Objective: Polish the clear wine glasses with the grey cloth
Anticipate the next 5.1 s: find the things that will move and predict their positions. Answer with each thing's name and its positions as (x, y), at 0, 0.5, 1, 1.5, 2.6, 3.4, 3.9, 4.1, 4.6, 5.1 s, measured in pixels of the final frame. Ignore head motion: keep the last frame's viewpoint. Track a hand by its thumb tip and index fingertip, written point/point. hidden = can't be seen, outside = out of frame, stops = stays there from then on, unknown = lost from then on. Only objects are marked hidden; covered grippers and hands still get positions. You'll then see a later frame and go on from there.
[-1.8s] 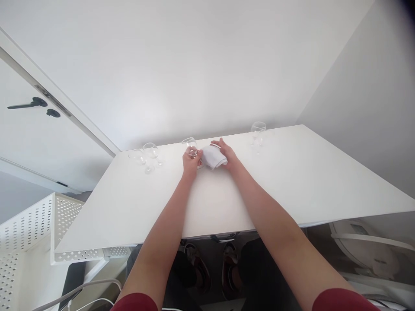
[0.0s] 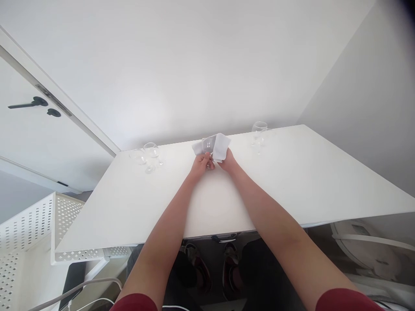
grey cloth: (216, 146) (209, 149) (211, 148) (210, 150) (212, 150) (210, 150) (203, 155) (201, 160) (204, 155) (214, 146)
clear wine glass: (208, 150) (207, 149) (209, 148) (208, 148) (212, 147) (211, 144) (196, 150) (196, 151) stops
left hand: (210, 151)/(213, 162) (214, 160)/(213, 164) (215, 161)/(212, 166) (213, 160)/(210, 166) (214, 160)/(214, 159) (195, 148)/(198, 150) (198, 147)/(197, 142) (192, 145)/(197, 145) (190, 146)/(194, 145) (185, 145)/(189, 144)
right hand: (210, 148)/(211, 146) (212, 143)/(213, 137) (213, 143)/(215, 137) (207, 150)/(213, 141) (208, 150)/(211, 139) (208, 145)/(207, 147) (199, 160)/(200, 155) (199, 159)/(198, 158) (202, 154)/(202, 155) (213, 147)/(213, 146)

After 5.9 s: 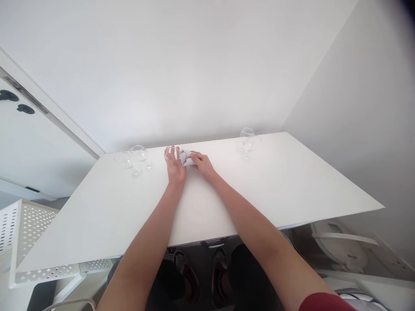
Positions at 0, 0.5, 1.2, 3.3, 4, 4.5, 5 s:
grey cloth: (187, 158) (203, 153) hidden (162, 164) (195, 155) (198, 154) (195, 151)
clear wine glass: (175, 155) (172, 152) (187, 160) (233, 140) stops
clear wine glass: (139, 156) (139, 156) (139, 156) (155, 144) (177, 153) stops
left hand: (168, 150)/(170, 147) (169, 149)/(166, 145) (194, 153)/(185, 144) (166, 151)/(177, 152) (170, 150)/(175, 150) stops
right hand: (190, 155)/(187, 156) (205, 149)/(204, 155) (192, 176)/(189, 170) (162, 148)/(160, 148) (197, 148)/(196, 148) (204, 147)/(204, 149) (200, 150)/(199, 148)

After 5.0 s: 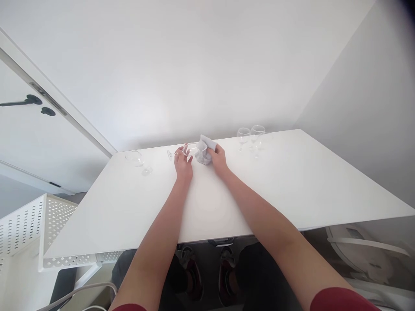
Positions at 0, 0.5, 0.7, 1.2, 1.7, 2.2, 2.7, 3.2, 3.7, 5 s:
grey cloth: (204, 150) (201, 155) (197, 156) (199, 155) (195, 154) (193, 153) (187, 159) (192, 159) (193, 153) (197, 156)
left hand: (178, 148)/(184, 148) (182, 148)/(187, 148) (180, 148)/(186, 147) (181, 148)/(188, 148) (181, 148)/(187, 148) (179, 148)/(185, 147) (173, 150)/(180, 149) (185, 147)/(186, 149) (181, 147)/(193, 147) unknown
right hand: (208, 149)/(208, 147) (209, 151)/(205, 149) (201, 153)/(199, 155) (201, 153)/(206, 152) (197, 159)/(205, 155) (196, 155)/(198, 155) (191, 169)/(184, 153) (194, 157)/(192, 160) (199, 161)/(188, 149) (196, 154)/(195, 153)

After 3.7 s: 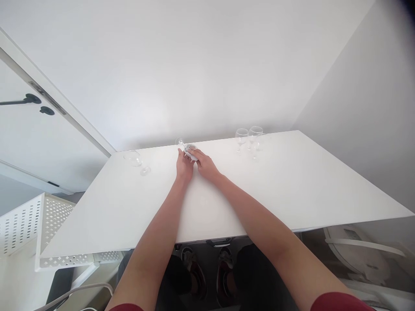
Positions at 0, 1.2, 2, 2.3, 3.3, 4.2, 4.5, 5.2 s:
grey cloth: (191, 153) (195, 156) (199, 152) (200, 152) (200, 151) (214, 142) (198, 147) (196, 150)
clear wine glass: (187, 149) (187, 152) (192, 150) (193, 149) (193, 149) (198, 157) (191, 152) (190, 153)
right hand: (197, 161)/(186, 150) (193, 154)/(193, 153) (200, 150)/(200, 150) (202, 149)/(201, 151) (205, 145)/(204, 149) (220, 142)/(221, 144) (207, 146)/(206, 151) (201, 149)/(200, 150)

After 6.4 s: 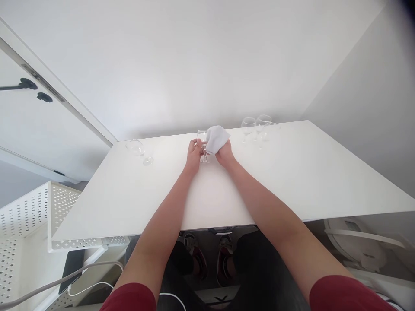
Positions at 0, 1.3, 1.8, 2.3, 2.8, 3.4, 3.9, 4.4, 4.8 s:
clear wine glass: (203, 143) (209, 140) (207, 140) (211, 140) (211, 139) (216, 140) (213, 140) (213, 138) (216, 135)
left hand: (201, 137)/(203, 141) (216, 149)/(212, 149) (213, 148)/(210, 150) (213, 149)/(210, 153) (214, 149)/(210, 153) (214, 154)/(210, 153) (215, 151)/(210, 154) (213, 150)/(208, 151) (212, 147)/(207, 144)

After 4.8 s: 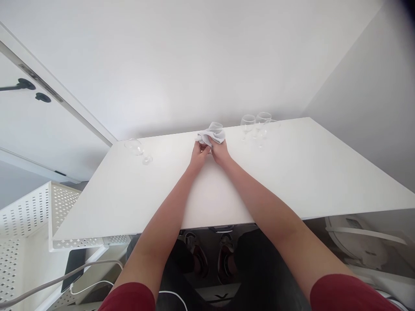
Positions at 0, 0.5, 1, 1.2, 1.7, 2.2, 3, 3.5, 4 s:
grey cloth: (211, 136) (202, 151) (200, 154) (200, 153) (198, 153) (198, 151) (198, 154) (199, 155) (201, 152)
clear wine glass: (215, 133) (195, 138) stops
left hand: (211, 146)/(206, 142) (192, 136)/(198, 135) (193, 135)/(196, 136) (192, 134)/(197, 136) (190, 134)/(195, 135) (189, 134)/(195, 134) (186, 134)/(195, 136) (192, 135)/(198, 136) (193, 135)/(197, 136)
right hand: (208, 135)/(212, 133) (199, 140)/(198, 144) (195, 150)/(194, 149) (195, 149)/(194, 149) (194, 150)/(196, 151) (193, 151)/(195, 149) (194, 152)/(194, 150) (195, 151)/(195, 149) (198, 145)/(198, 144)

